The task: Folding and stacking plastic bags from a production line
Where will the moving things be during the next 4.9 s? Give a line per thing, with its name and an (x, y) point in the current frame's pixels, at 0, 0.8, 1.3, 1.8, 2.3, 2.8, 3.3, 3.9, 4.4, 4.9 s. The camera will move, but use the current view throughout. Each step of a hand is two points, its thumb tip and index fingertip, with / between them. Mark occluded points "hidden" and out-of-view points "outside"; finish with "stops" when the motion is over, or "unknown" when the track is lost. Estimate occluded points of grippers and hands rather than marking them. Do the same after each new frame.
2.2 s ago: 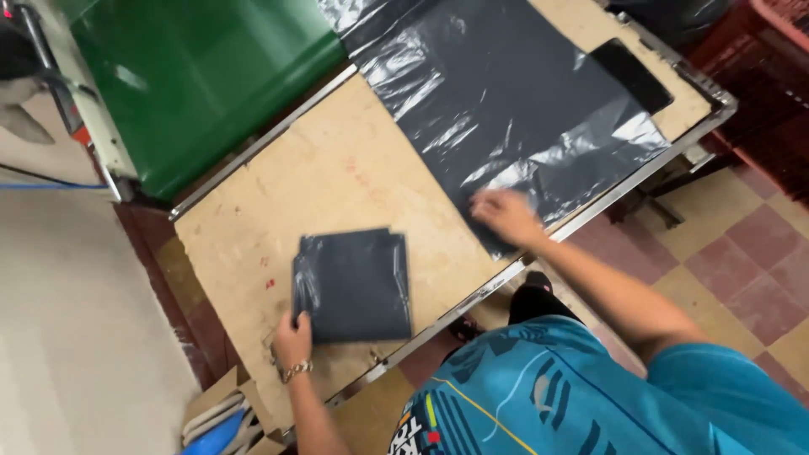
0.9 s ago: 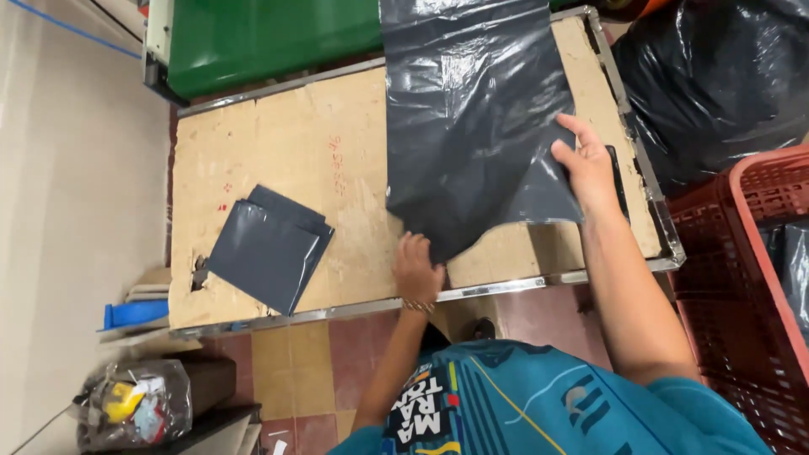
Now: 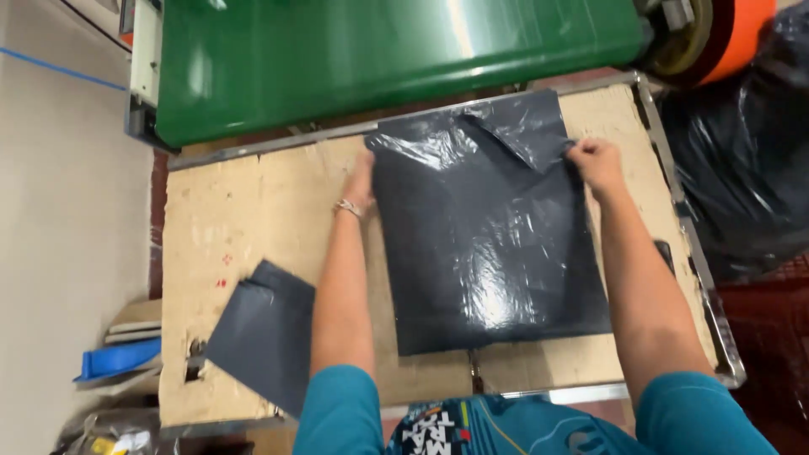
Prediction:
black plastic bag: (263, 336) (263, 336) (263, 336) (263, 336) (263, 336) (263, 336) (263, 336) (288, 328) hidden hidden
black plastic bag: (487, 227) (487, 201) (492, 272) (503, 282) (504, 303) (536, 302) (554, 375) (397, 397) (271, 332) (277, 331)
left hand: (369, 154)/(382, 163) (450, 175)/(472, 186) (387, 245)/(381, 237) (448, 346)/(439, 348) (492, 379)/(472, 372) (490, 280)/(472, 274) (472, 397)/(455, 393) (251, 300)/(242, 296) (217, 313)/(220, 297) (254, 319)/(227, 294)
right hand: (568, 153)/(571, 156) (530, 125)/(544, 116) (592, 305)/(583, 291) (476, 361)/(474, 322) (483, 379)/(478, 354) (571, 346)/(571, 355) (553, 352)/(557, 318) (410, 390)/(414, 381) (289, 347)/(305, 333) (252, 407)/(247, 364)

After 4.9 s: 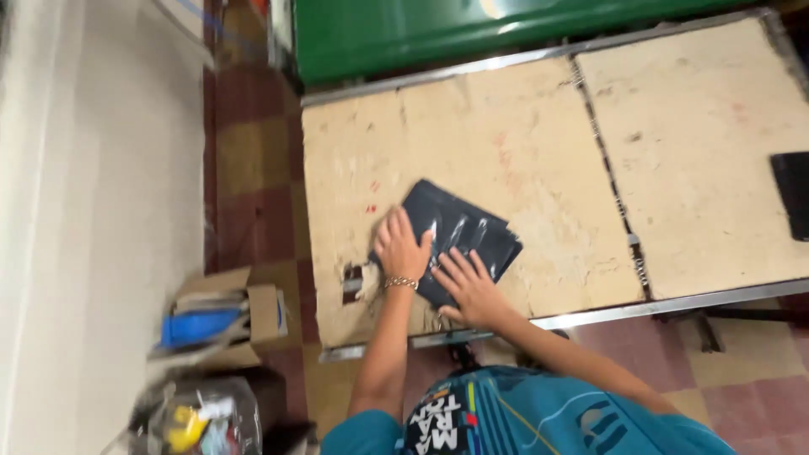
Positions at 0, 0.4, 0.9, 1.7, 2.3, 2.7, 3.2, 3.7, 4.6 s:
black plastic bag: (458, 238) (501, 249) outside outside outside outside outside hidden hidden
left hand: (428, 230)/(398, 207) (503, 222)/(494, 204) outside outside outside outside outside (593, 284)/(585, 290) (475, 213)/(468, 206)
right hand: (436, 312)/(431, 269) (530, 247)/(547, 201) outside outside outside outside outside (688, 189)/(681, 168) (580, 229)/(600, 199)

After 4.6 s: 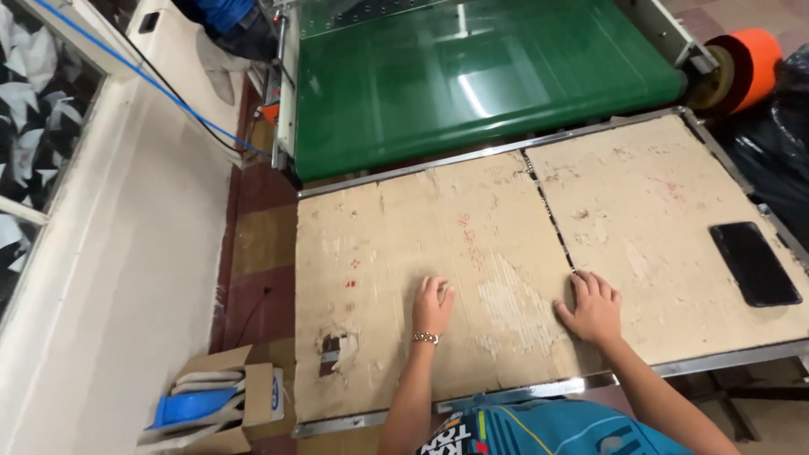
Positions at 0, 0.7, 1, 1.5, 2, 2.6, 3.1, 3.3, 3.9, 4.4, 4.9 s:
black plastic bag: hidden hidden hidden hidden (405, 9) (405, 9) (409, 146) (421, 227) (421, 270) (431, 260) (434, 258)
black plastic bag: hidden hidden hidden hidden hidden (560, 53) (589, 136) (594, 174) stops
left hand: (451, 291)/(445, 285) (456, 289)/(450, 289) (455, 288)/(450, 289) (423, 198)/(436, 201) (415, 170)/(425, 178) (388, 165)/(403, 171) (406, 264)/(414, 282) (433, 379)/(412, 351) (360, 272)/(342, 267) (370, 367)/(365, 373) (456, 280)/(435, 254)
right hand: (555, 305)/(571, 275) (555, 283)/(574, 271) (557, 282)/(577, 267) (590, 177)/(577, 177) (571, 154)/(559, 155) (573, 127)/(557, 139) (586, 285)/(587, 299) (548, 339)/(572, 298) (505, 256)/(511, 251) (531, 312)/(538, 292) (470, 200)/(485, 170)

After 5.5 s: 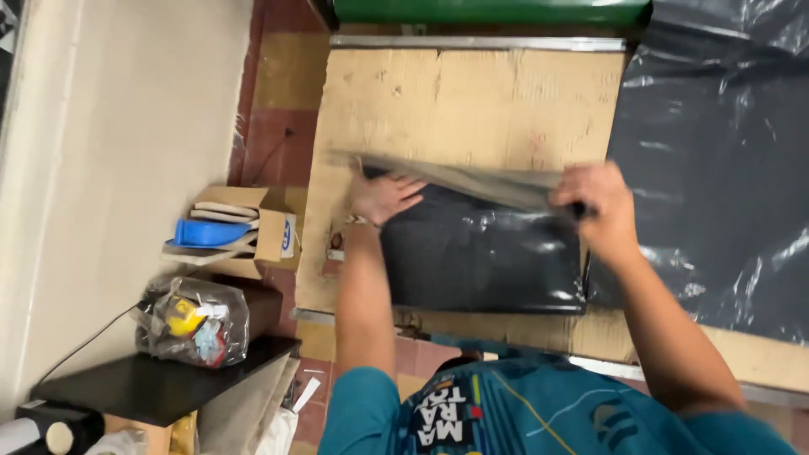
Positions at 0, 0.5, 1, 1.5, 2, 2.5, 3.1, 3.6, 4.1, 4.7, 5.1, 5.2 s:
black plastic bag: (480, 238) (468, 256) (462, 262) (477, 262) (488, 258) (446, 262) (440, 258) stops
black plastic bag: (714, 164) (714, 164) (714, 164) (714, 164) (714, 164) (714, 164) outside outside outside outside (737, 241) (704, 219)
left hand: (361, 160)/(396, 159) (378, 199)/(359, 183) (407, 265)/(376, 232) (395, 315)/(389, 310) (416, 228)/(413, 234) (455, 250)/(444, 231) (644, 317)/(636, 270) (645, 314)/(635, 269) (665, 322)/(654, 278) outside (609, 93)/(642, 102) (585, 106)/(580, 119)
right hand: (544, 201)/(553, 195) (536, 319)/(544, 283) (521, 240)/(555, 207) (454, 339)/(463, 291) (523, 299)/(511, 303) (705, 298)/(717, 288) outside outside outside outside outside outside

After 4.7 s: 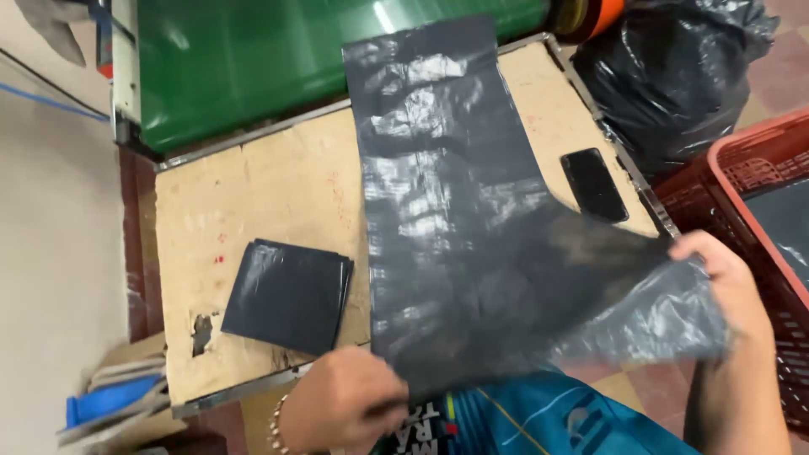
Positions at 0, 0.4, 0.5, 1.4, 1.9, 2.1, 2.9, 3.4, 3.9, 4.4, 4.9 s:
black plastic bag: (468, 234) (450, 185) (445, 184) (443, 178) (462, 207) (460, 215) (464, 214) (471, 216) (498, 230) (499, 224) (502, 235)
left hand: (408, 398)/(401, 396) (307, 125)/(342, 124) (321, 142)/(338, 153) (427, 158)/(414, 144) (326, 173)/(359, 177) (367, 202)/(364, 200) (438, 270)/(409, 237) (442, 299)/(433, 294) (438, 217)/(436, 228) (442, 204)/(428, 212) (473, 222)/(465, 224)
right hand: (680, 271)/(669, 256) (552, 103)/(553, 101) (524, 100)/(528, 101) (470, 95)/(488, 84) (531, 192)/(535, 188) (557, 219)/(540, 213) (445, 225)/(446, 195) (456, 297)/(446, 264) (532, 256)/(525, 265) (536, 244)/(536, 269) (530, 246)/(541, 233)

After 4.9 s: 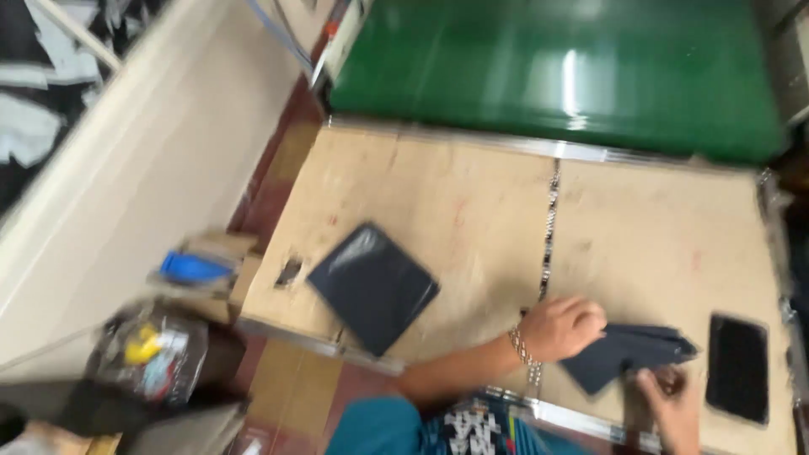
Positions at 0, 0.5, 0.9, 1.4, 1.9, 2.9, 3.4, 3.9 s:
black plastic bag: (619, 350) (373, 275) (367, 274) (367, 266) (389, 292) outside outside outside
left hand: (602, 325)/(593, 322) (337, 237)/(334, 228) (339, 232)/(334, 221) (356, 273)/(340, 240) (387, 252)/(384, 235) outside outside (670, 404)/(665, 360)
right hand: (638, 374)/(657, 367) (411, 296)/(422, 282) (405, 296)/(428, 279) (341, 340)/(329, 304) (385, 293)/(422, 250) outside outside outside

